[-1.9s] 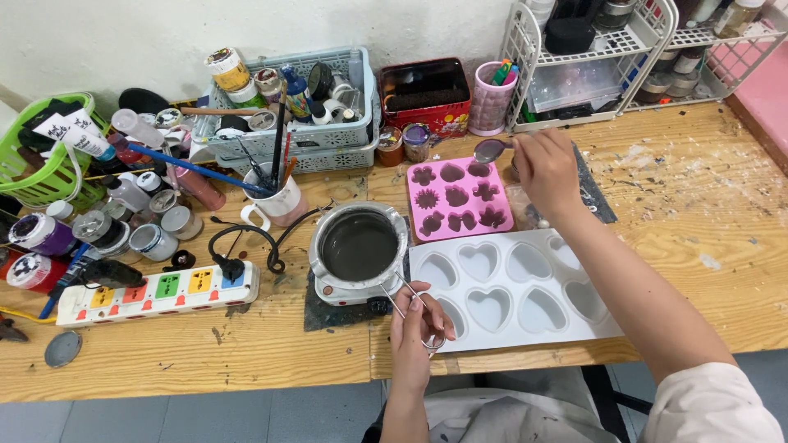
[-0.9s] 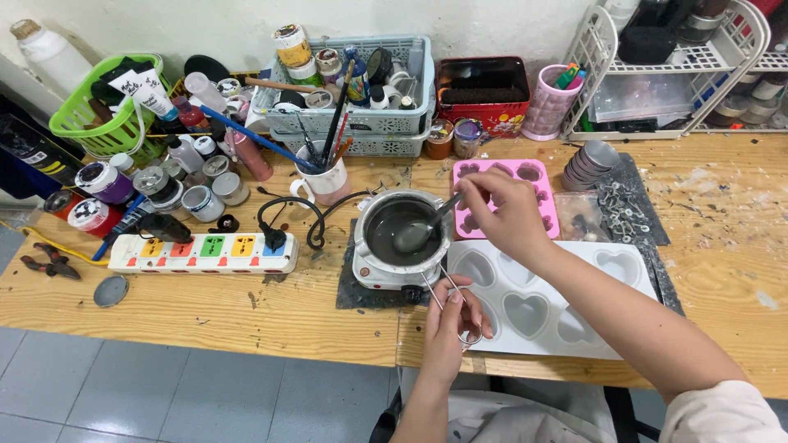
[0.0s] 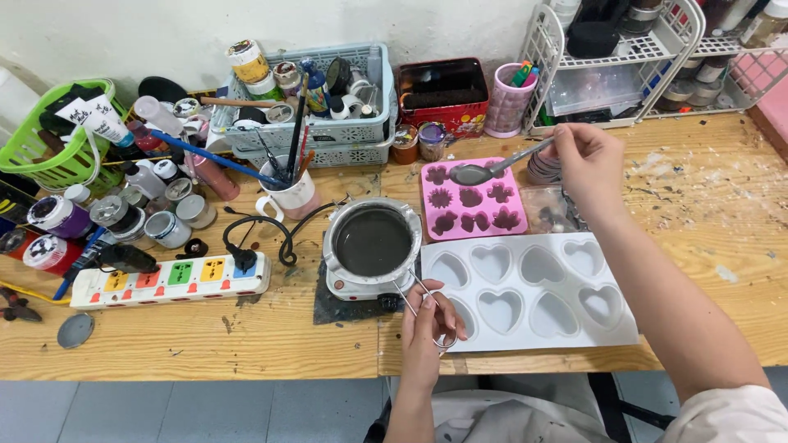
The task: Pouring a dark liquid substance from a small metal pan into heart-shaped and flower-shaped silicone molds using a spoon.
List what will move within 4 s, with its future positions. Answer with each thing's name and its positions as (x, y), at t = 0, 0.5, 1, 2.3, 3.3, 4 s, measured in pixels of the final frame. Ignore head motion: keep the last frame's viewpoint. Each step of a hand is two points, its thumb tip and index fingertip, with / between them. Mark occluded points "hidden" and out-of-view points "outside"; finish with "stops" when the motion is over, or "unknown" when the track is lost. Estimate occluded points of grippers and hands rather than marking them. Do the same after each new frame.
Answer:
small metal pan with wire handle: (372, 242) (373, 243) (372, 244) (374, 241) (388, 243) (415, 248)
metal spoon: (505, 164) (539, 149) (532, 154) (566, 188) (602, 284) (664, 270)
left hand: (427, 298)/(441, 288) (426, 296)/(442, 289) (427, 297)/(441, 287) (427, 296)/(441, 286) (418, 306)/(442, 296) (439, 326)/(463, 320)
right hand: (557, 130)/(547, 133) (568, 131)/(565, 133) (573, 128)/(568, 134) (636, 208)/(628, 199) (689, 309)/(665, 306) (733, 303)/(718, 313)

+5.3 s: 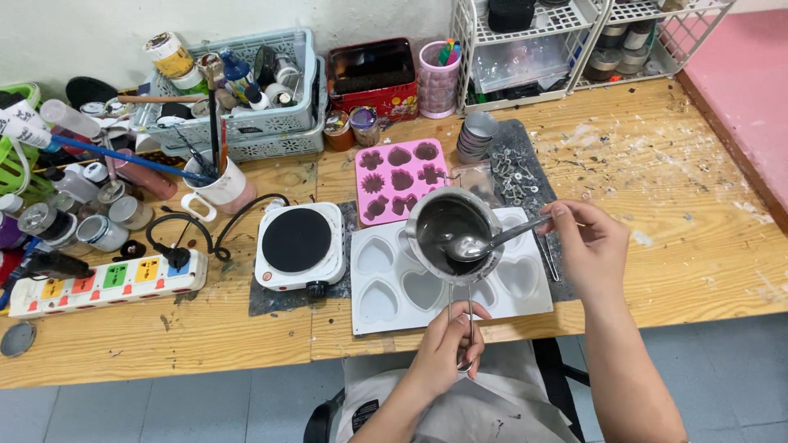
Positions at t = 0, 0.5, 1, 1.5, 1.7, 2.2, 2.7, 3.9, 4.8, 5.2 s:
small metal pan with wire handle: (452, 236) (427, 229) (428, 230) (458, 233) (459, 235) (436, 232) (415, 233) (418, 244) (390, 239) (404, 239)
metal spoon: (502, 237) (554, 220) (562, 209) (491, 231) (499, 237) (543, 219) (560, 211) (459, 244) (503, 222) (495, 216)
left hand: (461, 317)/(487, 320) (442, 304)/(466, 305) (443, 304)/(467, 306) (468, 311)/(491, 315) (469, 313)/(493, 316) (449, 306)/(473, 308) (433, 306)/(456, 306) (434, 319)/(457, 320) (414, 311)/(435, 309) (424, 313)/(446, 312)
right hand: (555, 208)/(544, 209) (610, 199)/(599, 200) (598, 205)/(589, 204) (523, 228)/(518, 222) (534, 216)/(527, 216) (606, 196)/(594, 195) (588, 209)/(581, 208) (493, 218)/(485, 219) (537, 210)/(530, 209) (539, 215)/(532, 216)

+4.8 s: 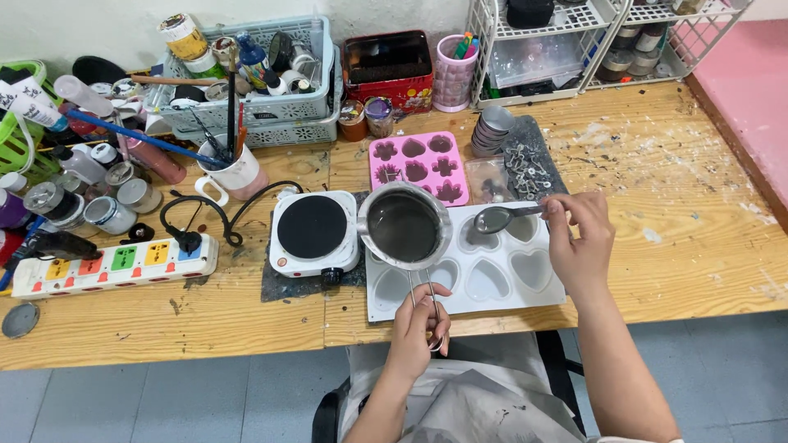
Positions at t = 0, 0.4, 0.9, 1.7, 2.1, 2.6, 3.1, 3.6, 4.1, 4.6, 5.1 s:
small metal pan with wire handle: (404, 226) (417, 227) (435, 230) (399, 227) (393, 227) (429, 229) (478, 236) (482, 235) (452, 227) (461, 230) (482, 235)
metal spoon: (520, 212) (514, 204) (469, 235) (518, 213) (524, 210) (542, 204) (515, 246) (549, 241) (587, 251) (592, 238) (518, 246)
left hand: (426, 298)/(447, 297) (436, 300)/(458, 300) (450, 306)/(473, 306) (422, 297)/(443, 295) (416, 297)/(437, 295) (442, 304)/(466, 306) (481, 316)/(503, 321) (486, 315)/(508, 320) (463, 305)/(487, 309) (468, 310)/(493, 312) (479, 315)/(503, 322)
right hand: (554, 200)/(547, 199) (559, 204)/(552, 204) (509, 213)/(501, 213) (560, 197)/(551, 197) (548, 219)/(545, 219) (613, 207)/(604, 204) (545, 230)/(539, 226) (613, 216)/(600, 216) (640, 237)/(632, 237) (649, 233)/(636, 240) (553, 237)/(549, 221)

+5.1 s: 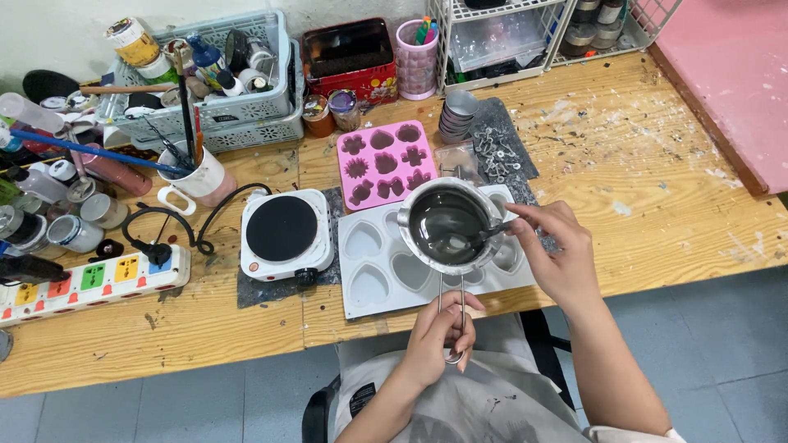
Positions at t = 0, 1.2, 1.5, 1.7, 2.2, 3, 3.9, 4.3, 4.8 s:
small metal pan with wire handle: (451, 225) (399, 222) (438, 227) (454, 232) (458, 230) (460, 229) (386, 225) (393, 231) (415, 238)
metal spoon: (485, 234) (442, 217) (485, 227) (494, 241) (501, 235) (517, 225) (550, 237) (556, 222) (450, 233)
left hand: (453, 305)/(478, 310) (415, 296)/(441, 296) (445, 307)/(471, 310) (457, 314)/(482, 319) (463, 311)/(488, 316) (466, 310)/(491, 315) (407, 301)/(432, 297) (406, 310)/(431, 310) (421, 320)/(445, 322)
right hand: (518, 222)/(513, 206) (542, 258)/(550, 251) (515, 248)/(519, 212) (516, 237)/(511, 221) (555, 209)/(539, 214) (578, 195)/(561, 201) (587, 229)/(577, 229) (615, 219)/(601, 222) (483, 233)/(474, 230)

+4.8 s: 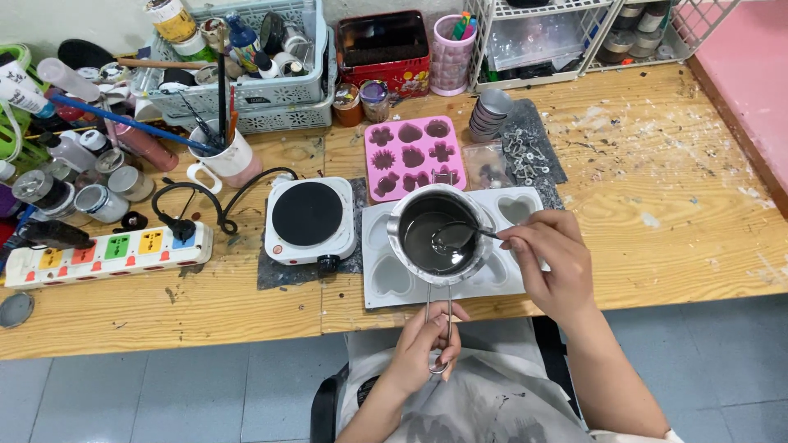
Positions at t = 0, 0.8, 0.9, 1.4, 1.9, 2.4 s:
small metal pan with wire handle: (440, 234) (433, 234) (426, 232) (408, 230) (431, 236) (448, 241)
metal spoon: (480, 231) (511, 236) (520, 236) (528, 248) (529, 225) (481, 246)
left hand: (441, 316)/(464, 320) (439, 314)/(464, 318) (433, 312)/(459, 313) (422, 307)/(446, 308) (438, 315)/(461, 319) (451, 327)/(473, 331)
right hand: (515, 234)/(506, 230) (576, 204)/(559, 210) (588, 207)/(571, 212) (567, 240)/(556, 242) (597, 225)/(582, 227) (519, 223)/(508, 226)

